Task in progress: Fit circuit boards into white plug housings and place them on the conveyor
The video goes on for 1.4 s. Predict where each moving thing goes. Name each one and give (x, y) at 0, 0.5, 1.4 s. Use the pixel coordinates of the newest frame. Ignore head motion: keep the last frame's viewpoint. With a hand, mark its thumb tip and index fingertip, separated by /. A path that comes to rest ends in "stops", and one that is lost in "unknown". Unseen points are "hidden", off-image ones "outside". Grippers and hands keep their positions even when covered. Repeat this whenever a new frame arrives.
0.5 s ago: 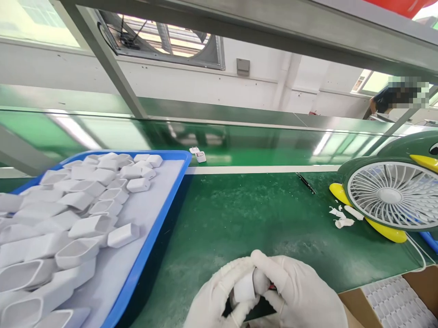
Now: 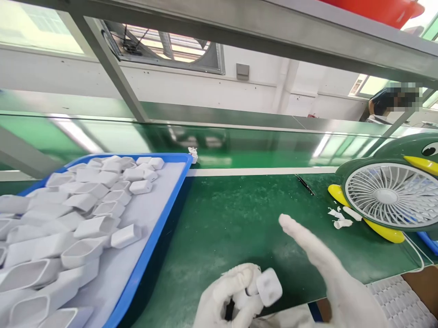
white plug housing: hidden (256, 292) (251, 275)
green circuit board with white pronged cap: hidden (256, 267) (251, 254)
right hand: (285, 294)/(289, 238) (254, 308)/(255, 275) (259, 295)/(273, 246)

